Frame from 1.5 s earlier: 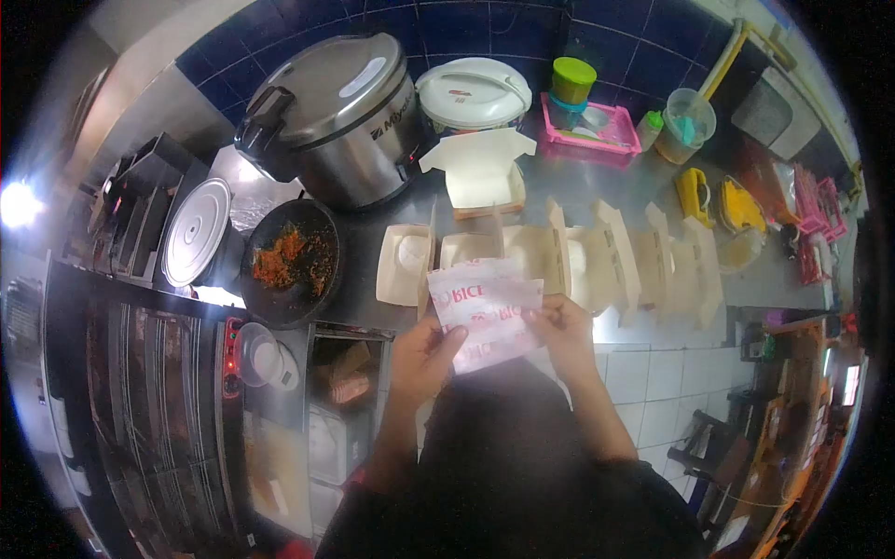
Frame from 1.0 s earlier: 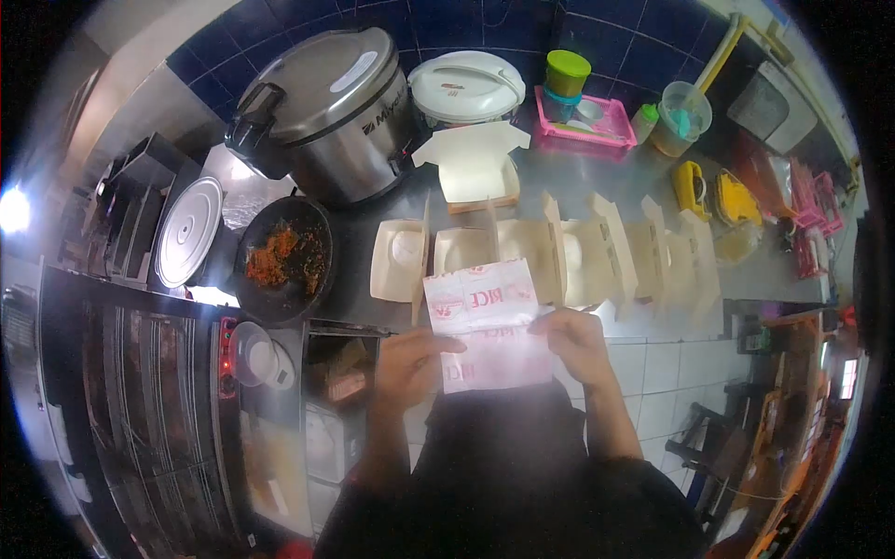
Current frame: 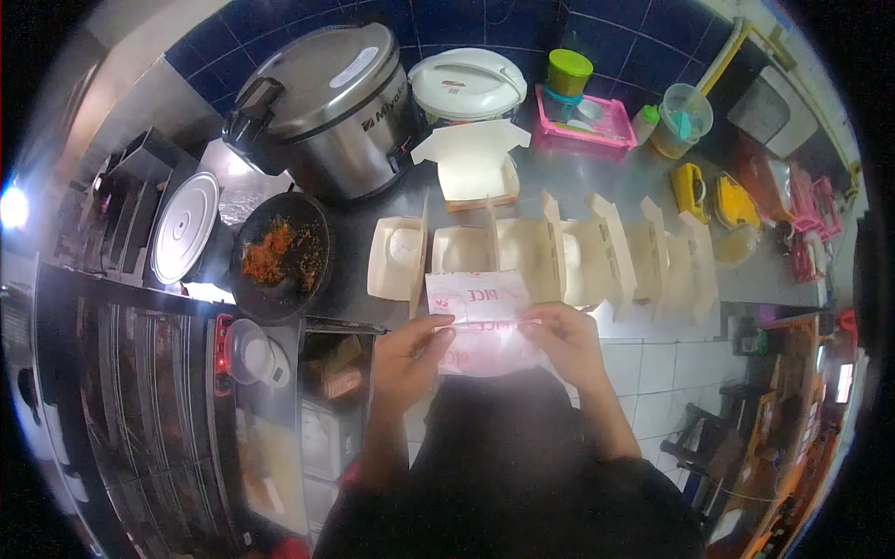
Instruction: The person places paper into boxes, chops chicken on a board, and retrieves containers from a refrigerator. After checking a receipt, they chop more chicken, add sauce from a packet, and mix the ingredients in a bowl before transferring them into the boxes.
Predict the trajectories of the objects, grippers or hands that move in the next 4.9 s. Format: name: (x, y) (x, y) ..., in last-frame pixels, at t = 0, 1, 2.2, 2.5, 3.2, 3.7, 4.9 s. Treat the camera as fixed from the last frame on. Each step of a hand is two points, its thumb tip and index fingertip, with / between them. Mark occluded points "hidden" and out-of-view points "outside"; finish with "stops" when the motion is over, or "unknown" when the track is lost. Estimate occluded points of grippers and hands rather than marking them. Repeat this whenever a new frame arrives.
white wrapping paper with red print: (484, 323) (504, 356) (505, 346) (505, 342) (498, 343) (490, 357) (413, 333)
left hand: (448, 333)/(446, 318) (439, 343)/(460, 321) (454, 351)/(470, 348) (448, 356)/(469, 358) (470, 342)/(469, 329) (463, 343)/(460, 337) (377, 313)/(386, 287)
right hand: (527, 323)/(523, 313) (549, 331)/(524, 311) (554, 342)/(543, 341) (549, 347)/(545, 345) (531, 338)/(531, 327) (527, 338)/(525, 330) (430, 320)/(424, 317)

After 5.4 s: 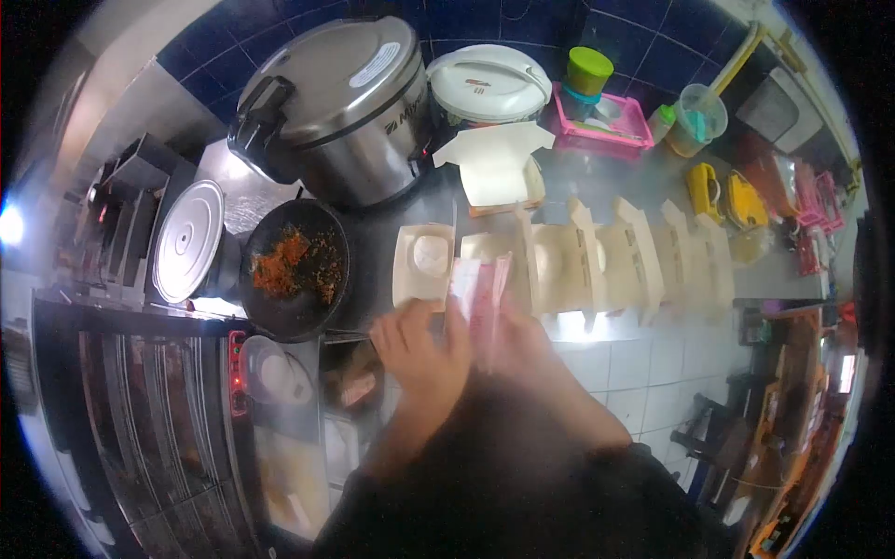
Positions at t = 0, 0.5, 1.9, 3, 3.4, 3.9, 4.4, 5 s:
white wrapping paper with red print: (480, 300) (512, 182) (513, 190) (518, 190) (514, 187) (510, 188) (526, 193) (529, 183)
open cardboard takeout box: (499, 172) (499, 172) (510, 178) (517, 177) (515, 176) (515, 176) (522, 171) (526, 177)
left hand: (447, 301)/(428, 289) (527, 195)/(517, 194) (519, 184)/(504, 183) (524, 176)/(507, 165) (529, 206)/(512, 196) (532, 201)/(514, 179) (502, 184)/(498, 182) (511, 174)/(508, 166)
right hand: (504, 294)/(475, 290) (591, 197)/(578, 185) (530, 195)/(528, 192) (523, 202)/(527, 198) (525, 190)/(526, 185) (516, 201)/(510, 195) (519, 172)/(522, 177) (516, 220)/(518, 214)

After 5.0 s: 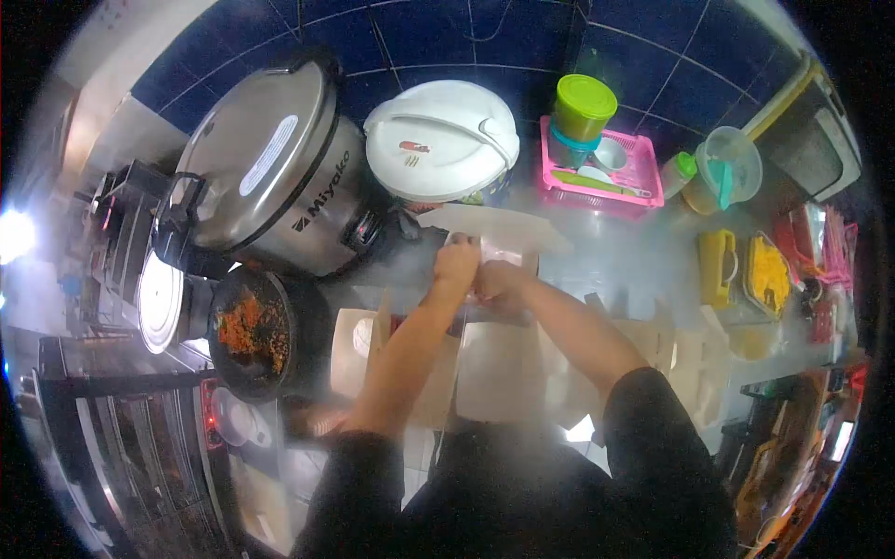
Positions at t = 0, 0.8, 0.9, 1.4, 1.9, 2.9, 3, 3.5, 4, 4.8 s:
white wrapping paper with red print: (494, 257) (501, 278) (502, 277) (500, 278) (500, 276) (496, 273) (497, 273) (490, 266) (489, 266) (493, 279)
open cardboard takeout box: (491, 249) (501, 258) (500, 256) (498, 254) (501, 257) (502, 258) (503, 259) (500, 265) (501, 264) (489, 255)
left hand: (467, 251)/(466, 239) (507, 270)/(495, 262) (508, 277)/(497, 267) (505, 263)/(499, 257) (482, 286)/(486, 261) (481, 288)/(486, 254) (491, 287)/(489, 249) (505, 299)/(493, 290) (508, 303)/(497, 294) (372, 511)/(378, 505)
right hand: (475, 298)/(481, 288) (523, 275)/(510, 270) (520, 273)/(510, 270) (517, 273)/(514, 267) (522, 283)/(526, 282) (508, 275)/(513, 257) (514, 273)/(511, 263) (519, 287)/(522, 283) (517, 289)/(515, 280) (425, 284)/(460, 294)

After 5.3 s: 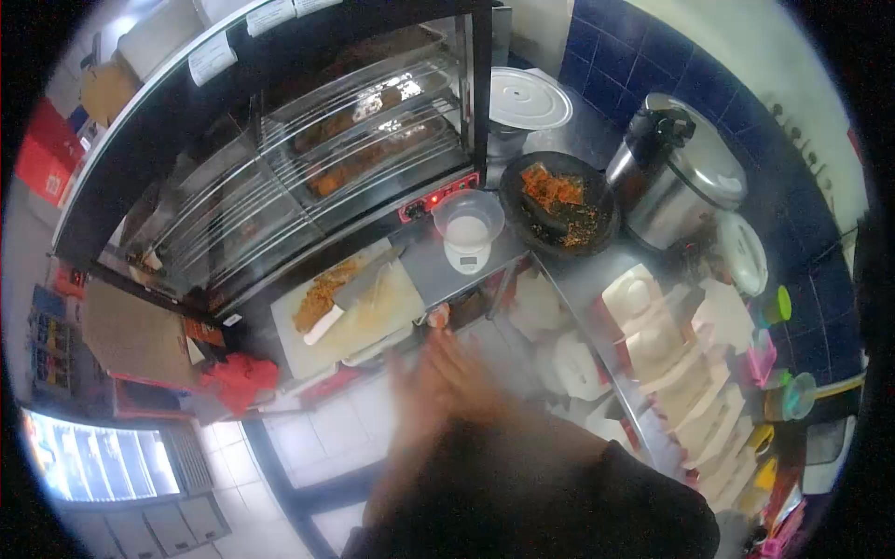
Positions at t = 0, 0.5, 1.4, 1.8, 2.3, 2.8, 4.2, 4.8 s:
round metal lid: (523, 101) (523, 101) (541, 35) (527, 80) (514, 97) (511, 93) (562, 92) (563, 101)
square metal food container: (506, 141) (506, 141) (506, 141) (506, 141) (485, 144) (492, 144) (562, 131) (557, 119)
left hand: (388, 358)/(434, 335) (459, 336)/(446, 321) (504, 252)/(496, 249) (528, 242)/(525, 240) (489, 263)/(484, 266) (459, 274)/(455, 277) (506, 241)/(496, 251) (493, 264)/(485, 268)
right hand: (429, 395)/(428, 343) (552, 219)/(510, 224) (588, 67)/(582, 70) (556, 115)/(554, 119) (538, 128)/(532, 130) (525, 129)/(523, 125) (570, 129)/(572, 134) (512, 117)/(514, 118)

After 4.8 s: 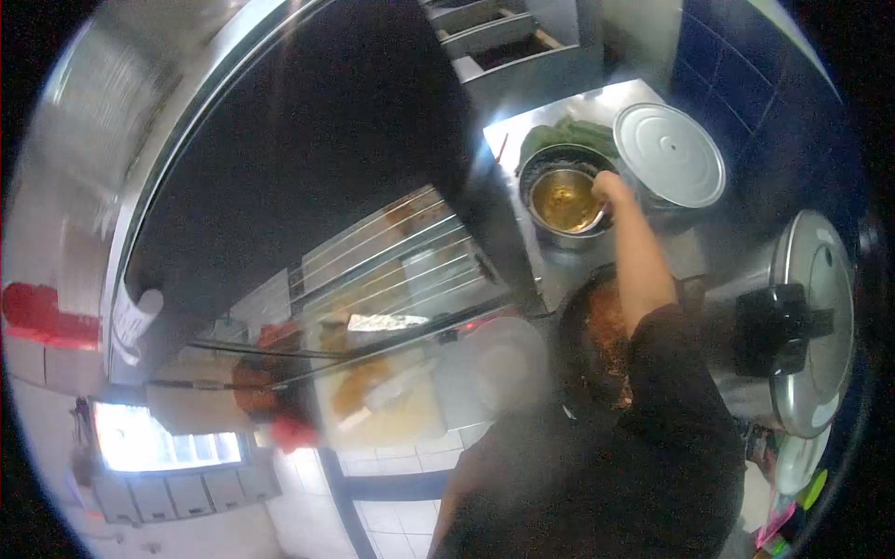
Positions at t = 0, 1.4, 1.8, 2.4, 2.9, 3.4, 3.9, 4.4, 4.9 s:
small metal saucepan of oil: (566, 200) (648, 373) stops
sliding glass door of food warmer: (396, 261) (396, 261) (396, 261) (396, 261) (396, 261) (396, 261) (396, 261) (396, 261) (379, 272)
left hand: (499, 446)/(497, 436) (409, 517)/(410, 505) (339, 493)/(341, 485) (310, 487)/(318, 483) (326, 439)/(322, 427) (346, 427)/(337, 413) (368, 454)/(370, 443) (387, 474)/(388, 469) (349, 423)/(342, 407)
right hand: (595, 192)/(597, 191) (646, 411)/(641, 409) (372, 455)/(370, 447) (286, 429)/(293, 429) (386, 413)/(401, 418) (385, 423)/(397, 411) (380, 450)/(369, 432) (396, 424)/(380, 412) (426, 316)/(459, 294)

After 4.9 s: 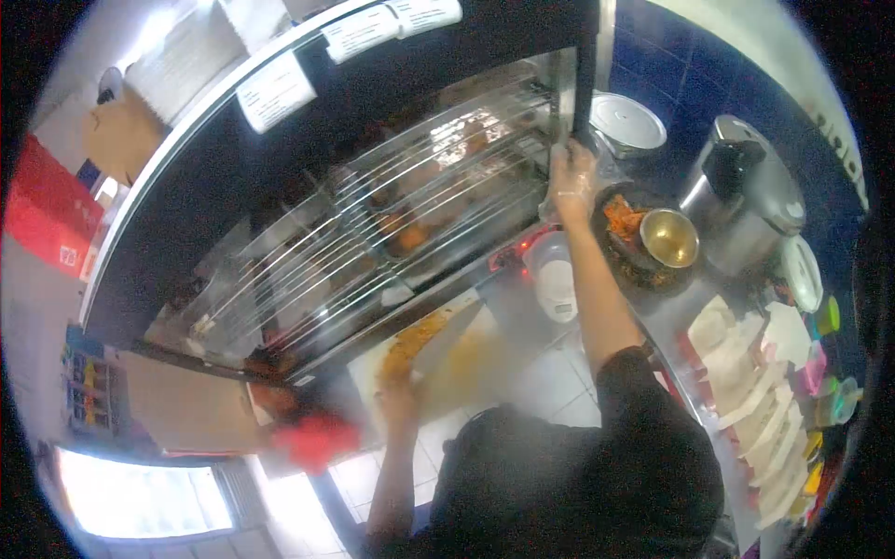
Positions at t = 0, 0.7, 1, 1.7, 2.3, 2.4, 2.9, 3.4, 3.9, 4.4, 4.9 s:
white-handled kitchen knife: (431, 355) (449, 389) (429, 381) (430, 375) (431, 369) (439, 362) (438, 369) (449, 376) (408, 392) (404, 408) (432, 378)
piece of fried chicken: hidden hidden hidden (405, 149) (450, 369) (447, 373) (441, 381) (449, 382) (444, 375) (431, 382) (453, 379)
sliding glass door of food warmer: (468, 175) (331, 268) stops
left hand: (413, 386)/(404, 365) (444, 419)/(435, 417) (427, 425)/(421, 428) (415, 440)/(411, 433) (411, 424)/(403, 406) (420, 424)/(411, 401) (428, 433)/(420, 403) (428, 430)/(430, 401) (398, 443)/(389, 414) (404, 447)/(396, 421) (420, 430)/(413, 401)
right hand: (557, 147)/(569, 137) (444, 136)/(441, 126) (353, 99)/(368, 85) (387, 146)/(401, 105) (454, 383)/(467, 353) (449, 386)/(460, 363) (449, 378)/(452, 367) (469, 372)/(465, 365) (485, 369)/(485, 352) (439, 377)/(416, 358) (449, 383)/(460, 362)

